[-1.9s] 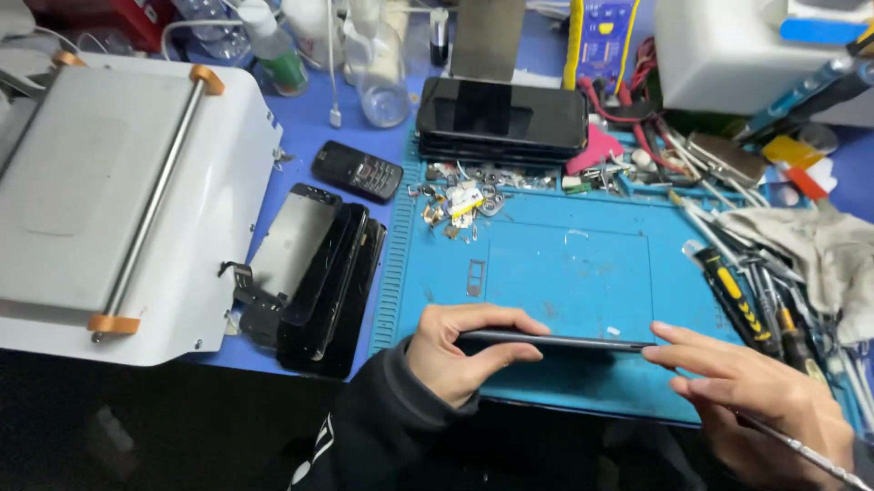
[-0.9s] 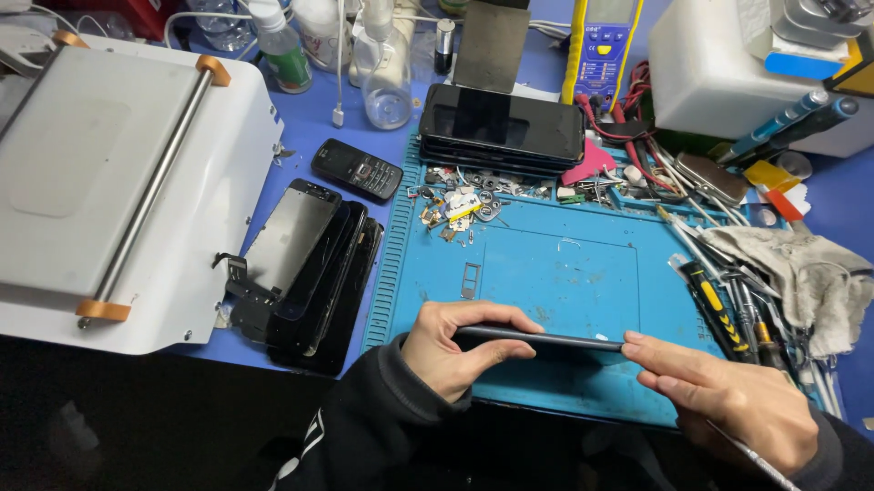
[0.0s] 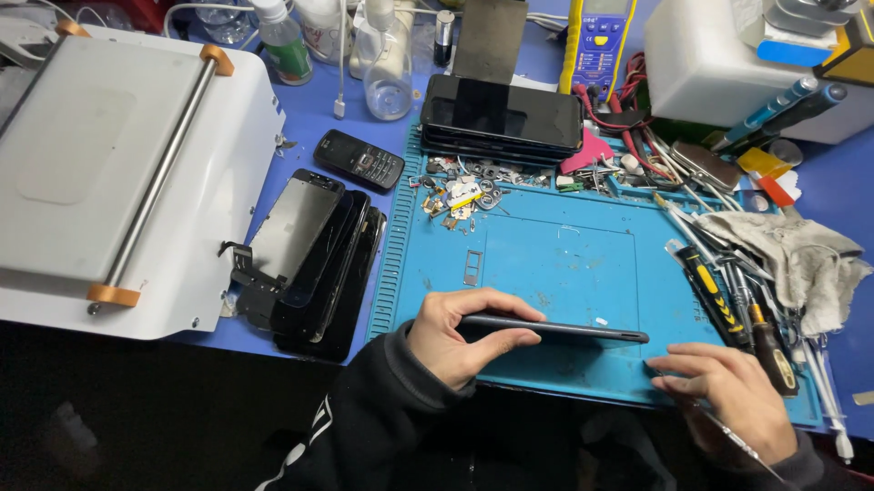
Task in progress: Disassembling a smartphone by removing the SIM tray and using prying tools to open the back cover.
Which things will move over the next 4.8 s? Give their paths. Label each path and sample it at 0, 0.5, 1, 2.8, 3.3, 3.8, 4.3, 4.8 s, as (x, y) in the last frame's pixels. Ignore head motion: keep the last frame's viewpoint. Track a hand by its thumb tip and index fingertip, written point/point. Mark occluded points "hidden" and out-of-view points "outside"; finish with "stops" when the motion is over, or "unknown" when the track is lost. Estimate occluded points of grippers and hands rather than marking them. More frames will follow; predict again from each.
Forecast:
thin metal prying spatula: (724, 427) (706, 445) (709, 452) hidden (789, 233) (760, 354) (771, 400) (770, 415)
left hand: (531, 341)/(534, 324) (531, 341)/(536, 323) (531, 342)/(535, 322) (539, 336)/(541, 310) (538, 328)/(542, 304) (535, 328)/(536, 294) (536, 327)/(535, 301) (536, 333)/(535, 307)
right hand: (674, 387)/(671, 374) (660, 394)/(674, 387) (664, 406)/(671, 389) unknown

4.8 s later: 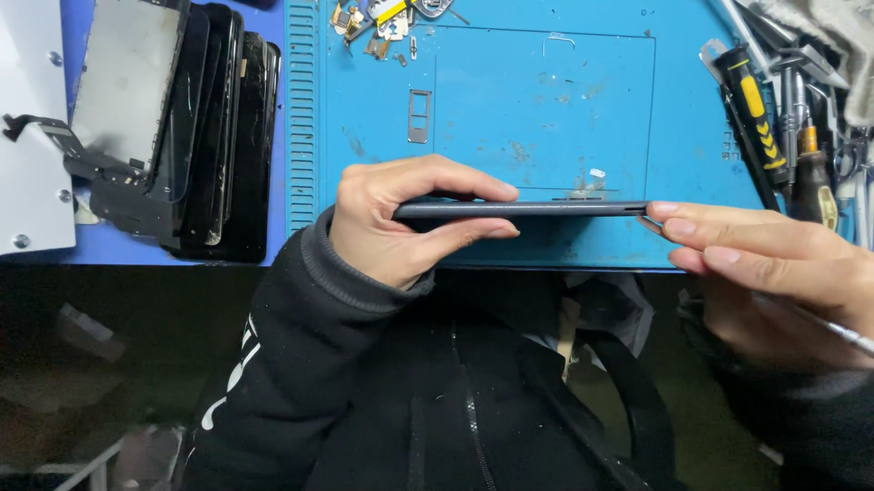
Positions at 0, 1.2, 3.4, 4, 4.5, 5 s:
dark blue smartphone: (522, 209) (525, 215) (537, 210) (544, 211) stops
thin metal prying spatula: (785, 303) (772, 361) (795, 167) outside outside outside
right hand: (726, 271)/(708, 248) (709, 295)/(716, 272) (843, 168)/(830, 168) (767, 179)/(789, 169) (825, 173)/(785, 186) (828, 191)/(762, 195)

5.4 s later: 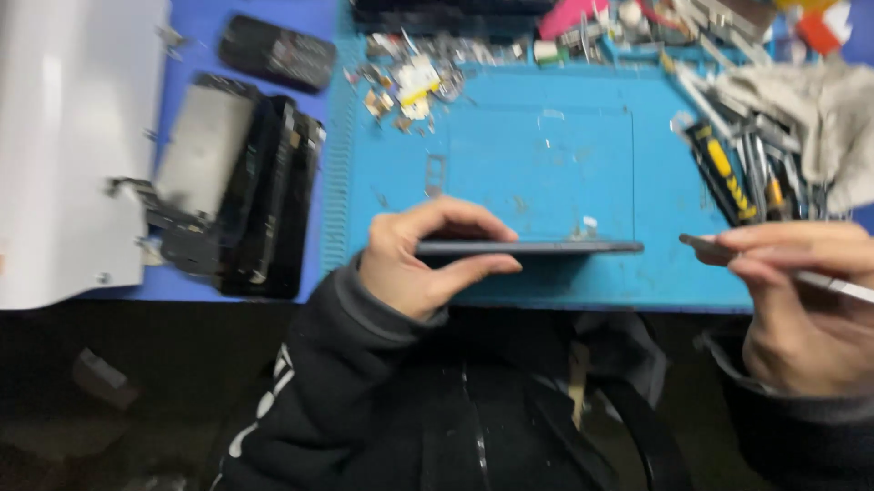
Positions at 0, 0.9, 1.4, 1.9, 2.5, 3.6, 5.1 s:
dark blue smartphone: (530, 247) (525, 247) (522, 249) (522, 252) (522, 246) (519, 251) (511, 244)
thin metal prying spatula: (808, 278) (800, 321) (791, 325) (775, 302) (773, 331) (768, 314) (749, 329)
right hand: (742, 245)/(752, 262) (736, 305)/(688, 291) (723, 292)/(682, 272) (704, 276)/(657, 263) (705, 276)/(666, 256) (687, 272)/(664, 269) (677, 278)/(650, 267)

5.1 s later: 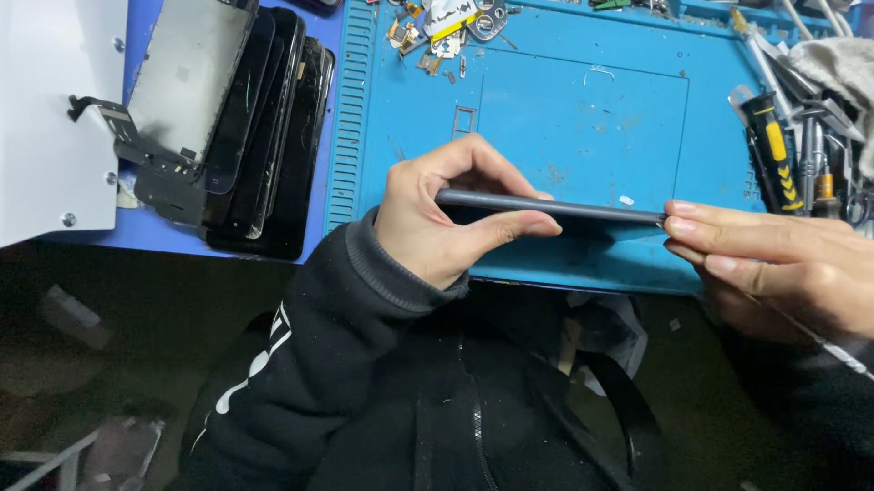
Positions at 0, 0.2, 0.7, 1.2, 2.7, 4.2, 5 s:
thin metal prying spatula: (795, 322) (776, 342) (755, 361) hidden (785, 368) (745, 372) (744, 370)
left hand: (541, 223)/(525, 201) (540, 224)/(523, 203) (551, 225)/(529, 201) (545, 238)/(523, 210) (547, 227)/(522, 204) (551, 236)/(520, 206) (552, 240)/(519, 209)
right hand: (718, 259)/(690, 244) (707, 272)/(685, 241) (675, 263)/(694, 255) (712, 293)/(698, 254) (693, 272)/(686, 252) (651, 265)/(661, 260) (644, 273)/(650, 264)

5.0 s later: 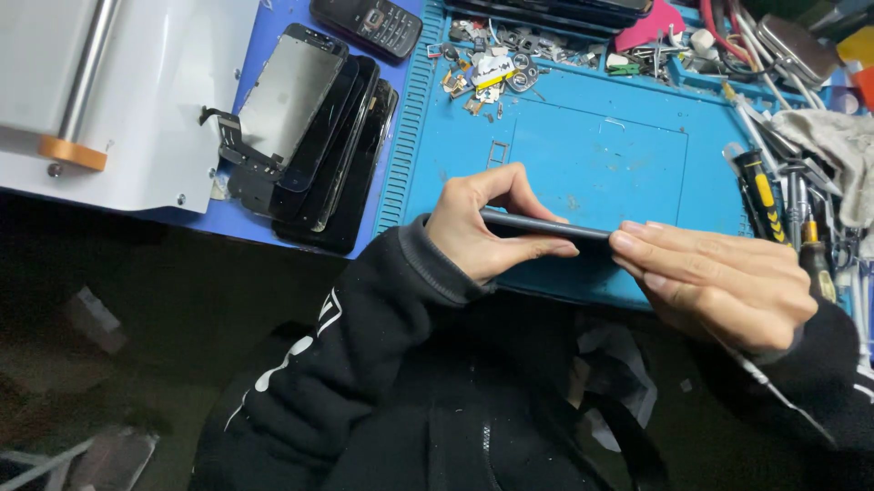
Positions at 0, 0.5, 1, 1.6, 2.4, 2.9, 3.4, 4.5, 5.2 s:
dark blue smartphone: (563, 229) (566, 229) (569, 229) (576, 223) (580, 197) (571, 183) (570, 181) (578, 188) (578, 195)
thin metal prying spatula: (737, 357) (726, 371) (732, 375) (732, 330) (653, 223) (625, 191) (631, 195) (651, 211) (652, 223)
left hand: (567, 251)/(539, 223) (568, 250)/(543, 224) (577, 244)/(555, 222) (577, 241)/(555, 217) (563, 213)/(542, 200) (556, 199)/(537, 190) (556, 198)/(535, 189) (562, 206)/(542, 193) (563, 210)/(543, 197)
right hand: (647, 277)/(652, 266) (643, 267)/(652, 263) (659, 267)/(691, 282) (654, 276)/(670, 245) (512, 87)/(483, 42) (518, 87)/(495, 58) (494, 59)/(474, 30) (510, 51)/(490, 33) (516, 63)/(489, 43)

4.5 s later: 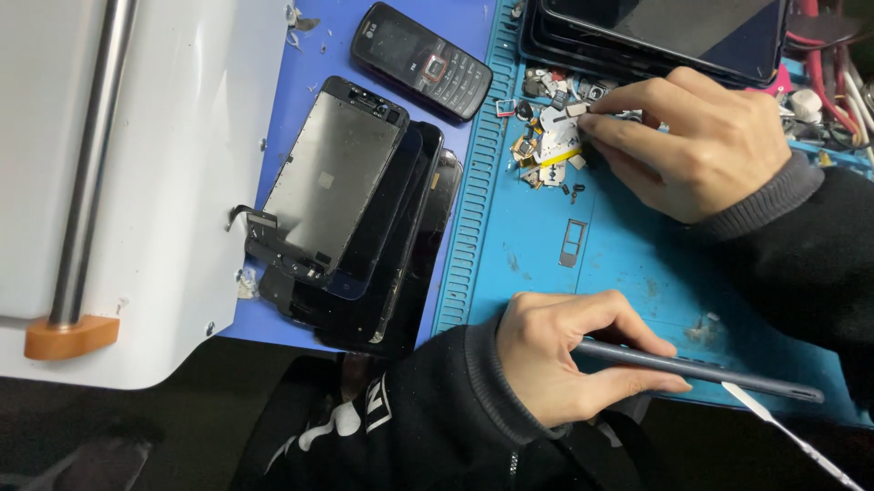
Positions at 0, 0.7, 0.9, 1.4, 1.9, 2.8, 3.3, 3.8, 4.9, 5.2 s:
dark blue smartphone: (699, 370) (697, 376) (698, 378) (703, 380) (716, 379) (712, 379) (712, 378) (699, 345) (676, 322) (667, 325)
thin metal prying spatula: (817, 456) (813, 467) (814, 472) (824, 479) (827, 475) outside outside outside (778, 293) (778, 293)
small purple plastic pry pick: hidden hidden hidden (601, 134) (607, 120) (617, 94) (807, 222) (847, 355) (778, 341) (743, 349)
left hand: (676, 387)/(646, 358) (675, 390)/(646, 361) (677, 390)/(647, 361) (680, 393)/(655, 362) (685, 390)/(664, 355) (682, 390)/(663, 357) (683, 391)/(664, 360) (672, 352)/(652, 324) (663, 340)/(648, 312) (665, 342)/(651, 315)
right hand: (607, 141)/(589, 122) (609, 153)/(583, 130) (610, 155)/(587, 130) (631, 148)/(614, 125) (637, 146)/(614, 110) (670, 140)/(631, 98) (831, 248)/(842, 215) (873, 360)/outside (790, 343)/(821, 343) (768, 353)/(775, 353)

